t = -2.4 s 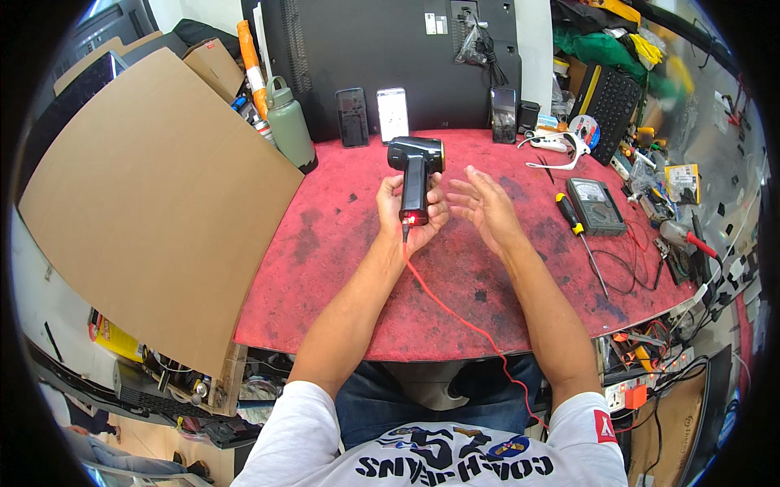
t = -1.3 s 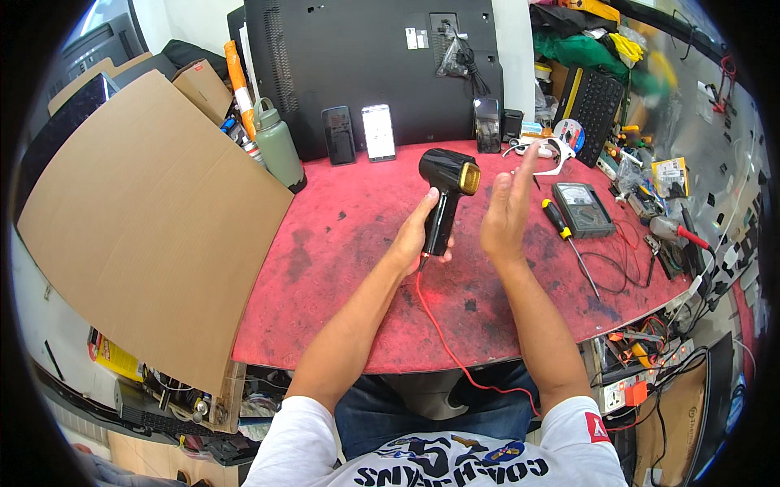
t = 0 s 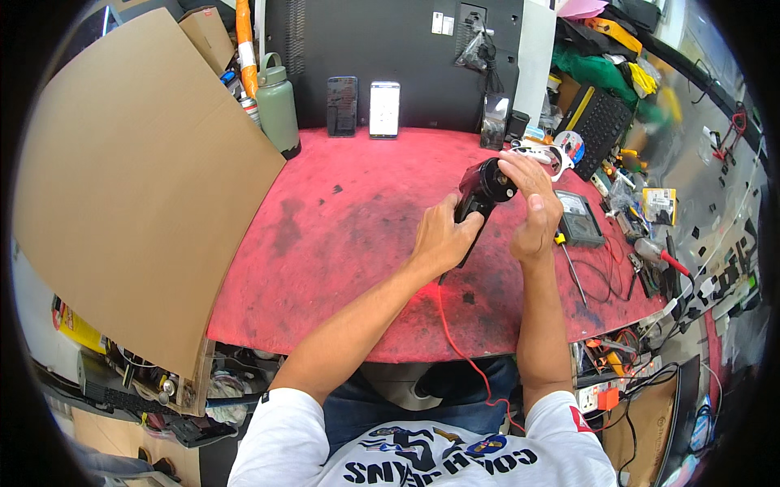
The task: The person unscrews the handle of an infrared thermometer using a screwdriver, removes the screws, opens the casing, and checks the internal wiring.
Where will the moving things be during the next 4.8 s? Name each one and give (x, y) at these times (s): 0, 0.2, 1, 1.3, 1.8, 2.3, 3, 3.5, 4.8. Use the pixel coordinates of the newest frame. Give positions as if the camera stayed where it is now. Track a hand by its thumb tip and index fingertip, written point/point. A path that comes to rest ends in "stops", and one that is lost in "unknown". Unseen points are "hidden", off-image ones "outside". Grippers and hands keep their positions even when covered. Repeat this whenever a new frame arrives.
black and gold infrared thermometer: (478, 203) (476, 201) (377, 161) (388, 164) (415, 161) (436, 228) (436, 219) stops
red charging cable: (470, 362) (470, 362) (473, 353) (477, 373) (565, 419) (546, 394) hidden hidden hidden
yellow and black screwdriver: (562, 242) (562, 242) (562, 242) (562, 242) (562, 242) (550, 217) (473, 184) (475, 179) (474, 196)
left hand: (472, 215)/(459, 218) (466, 205)/(460, 213) (391, 152)/(402, 161) (401, 156)/(402, 168) (411, 156)/(417, 164) (443, 238)/(410, 220) (455, 243)/(457, 242) (448, 242)/(448, 243) (447, 251)/(441, 247)
right hand: (534, 197)/(505, 163) (531, 185)/(509, 155) (418, 218)/(420, 226) (418, 225)/(425, 222) (634, 318)/(640, 319) (546, 228)/(555, 216) (473, 154)/(486, 86) (477, 153)/(492, 90) (505, 105)/(476, 117)

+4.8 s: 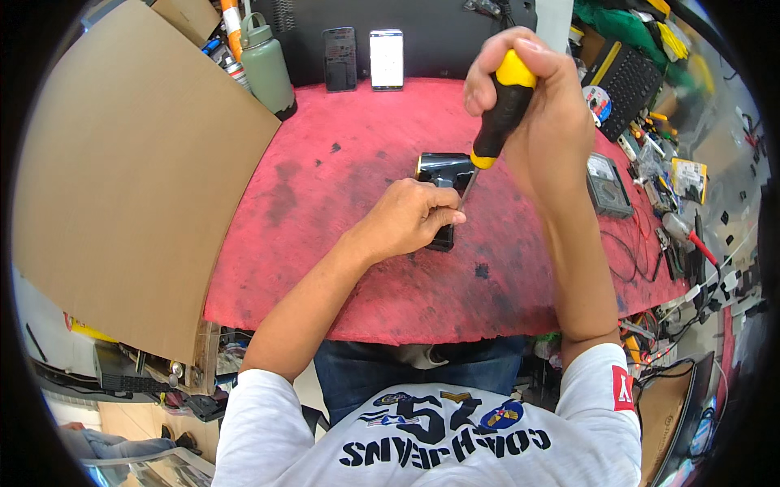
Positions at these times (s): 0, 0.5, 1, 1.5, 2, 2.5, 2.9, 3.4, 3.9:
yellow and black screwdriver: (484, 157) (464, 145) (481, 154) (468, 152) (478, 144) (475, 146) (490, 131) (559, 118) (523, 115)
left hand: (457, 216)/(451, 211) (462, 208)/(459, 202) (461, 214)/(461, 203) (459, 218)/(458, 206) (447, 245)/(446, 205) (452, 254)/(459, 207) (455, 256)/(461, 203) (430, 185)/(424, 182) (330, 155)/(321, 156)
right hand: (523, 38)/(485, 53) (494, 99)/(467, 82) (460, 181)/(460, 173) (455, 180)/(456, 170) (461, 173)/(458, 168) (463, 172)/(466, 172) (481, 161)/(469, 156) (529, 138)/(519, 134) (505, 140)/(494, 139)

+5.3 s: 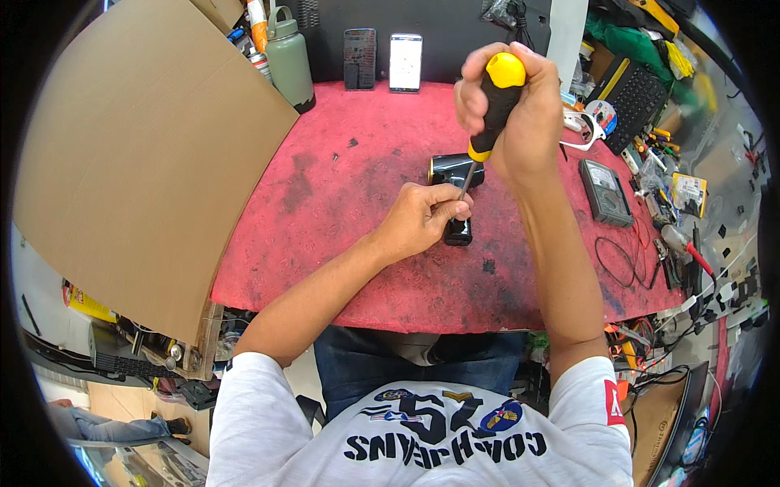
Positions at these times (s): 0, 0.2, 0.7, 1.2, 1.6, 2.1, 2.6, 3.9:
yellow and black screwdriver: (479, 152) (482, 152) (482, 151) (507, 162) (498, 160) (504, 171) (515, 173) (480, 151)
left hand: (467, 204)/(468, 205) (469, 205)/(467, 208) (472, 209)/(468, 206) (480, 211)/(475, 205) (460, 218)/(459, 192) (408, 96)/(382, 87) (419, 94)/(388, 87) (466, 219)/(469, 208)
right hand: (516, 46)/(485, 56) (528, 49)/(497, 54) (516, 40)/(481, 49) (468, 178)/(472, 162) (473, 180)/(472, 176) (475, 189)/(481, 193) (479, 194)/(480, 192) (466, 182)/(462, 177)

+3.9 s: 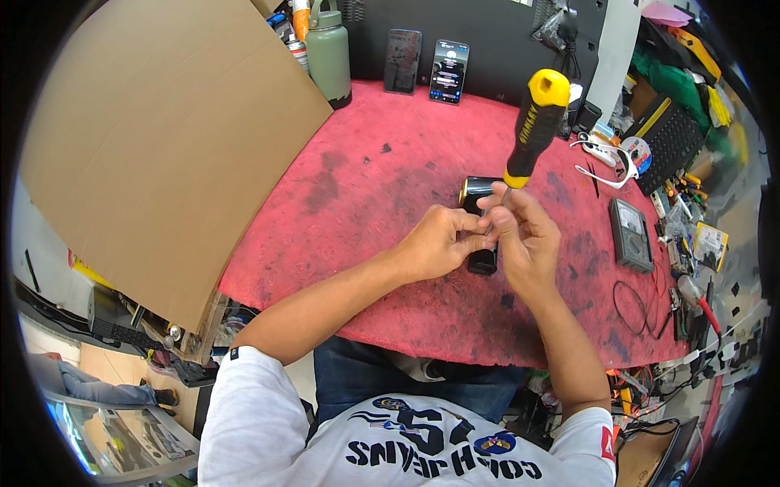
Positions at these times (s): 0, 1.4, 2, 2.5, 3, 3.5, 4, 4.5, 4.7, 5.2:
yellow and black screwdriver: (516, 178) (547, 203) (508, 170) (523, 174) (553, 156) (605, 144) (624, 155) (624, 161) (621, 162) (618, 164)
left hand: (490, 245)/(494, 234) (451, 97)/(418, 83) (483, 246)/(490, 233) (488, 243)/(486, 232) (481, 264)/(481, 235) (362, 156)/(356, 154) (390, 136)/(381, 137) (502, 118)/(496, 117) (491, 84)/(472, 68) (462, 76)/(429, 68)
right hand: (496, 209)/(493, 203) (508, 221)/(508, 219) (488, 207)/(489, 210) (498, 204)/(494, 195) (522, 187)/(511, 177) (580, 171)/(567, 162) (604, 177)/(592, 172) (604, 182)/(594, 179) (601, 183)/(590, 181) (598, 185)/(587, 182)

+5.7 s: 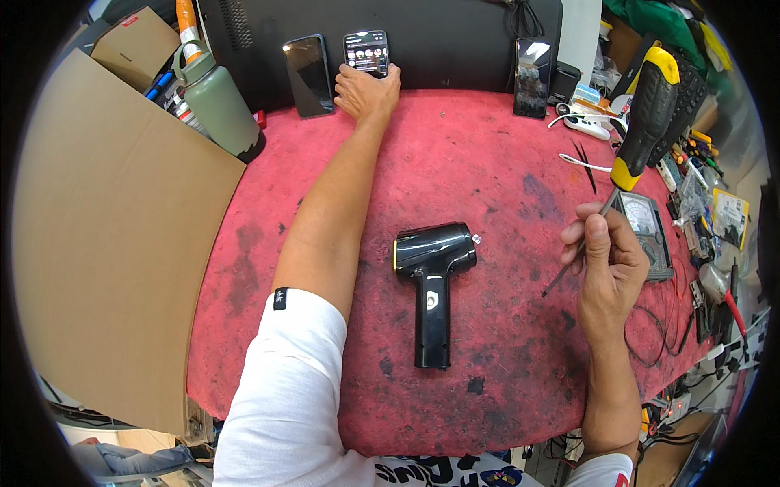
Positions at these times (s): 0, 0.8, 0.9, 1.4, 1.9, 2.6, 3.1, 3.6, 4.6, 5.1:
black and gold infrared thermometer: (433, 278) (433, 278) (433, 278) (435, 285) (439, 286) (447, 289) (442, 279) (441, 282) (440, 264) (437, 286)
yellow and black screwdriver: (623, 175) (612, 170) (608, 159) (490, 160) (483, 212) (493, 207) (494, 162) (497, 189) (514, 160) (574, 140)
left hand: (392, 67)/(347, 71) (394, 76)/(371, 76) (417, 130)/(414, 133) (462, 247)/(462, 230) (466, 246)/(460, 238) (482, 223)/(482, 223) (481, 214)/(478, 202) (495, 226)/(483, 211) (421, 202)/(414, 202) (463, 248)/(463, 223)
right hand: (595, 218)/(577, 210) (583, 212)/(565, 200) (572, 199)/(551, 189) (466, 201)/(460, 198) outside/(458, 16) outside/(475, 22) (479, 75)/(508, 57) (482, 53)/(498, 5) (485, 188)/(479, 175) (544, 166)/(521, 145)

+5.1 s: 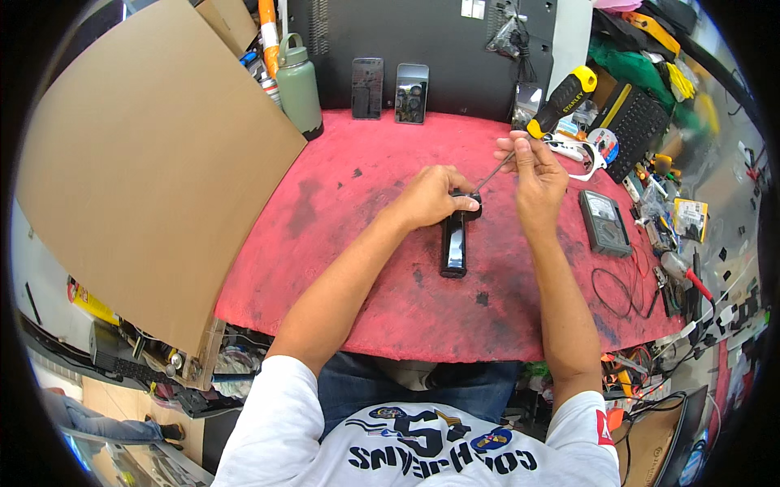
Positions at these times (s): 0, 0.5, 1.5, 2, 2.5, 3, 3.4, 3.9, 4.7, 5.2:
yellow and black screwdriver: (536, 129) (549, 135) (467, 140) (457, 140) (458, 137) (459, 139) (457, 133) (478, 137) (475, 134) (561, 117)
left hand: (473, 205)/(473, 190) (454, 138)/(446, 135) (449, 190)/(451, 188) (452, 189)/(446, 193) (455, 178)/(452, 177) (461, 182)/(458, 177) (460, 185)/(453, 180) (461, 207)/(451, 179) (431, 229)/(433, 188) (456, 170)/(451, 165)
right hand: (521, 140)/(510, 132) (537, 143)/(525, 138) (457, 154)/(450, 155) (433, 76)/(451, 68) (458, 85)/(462, 78) (449, 76)/(458, 64) (444, 79)/(462, 54) (461, 148)/(467, 142) (465, 151)/(459, 146) (544, 128)/(535, 121)

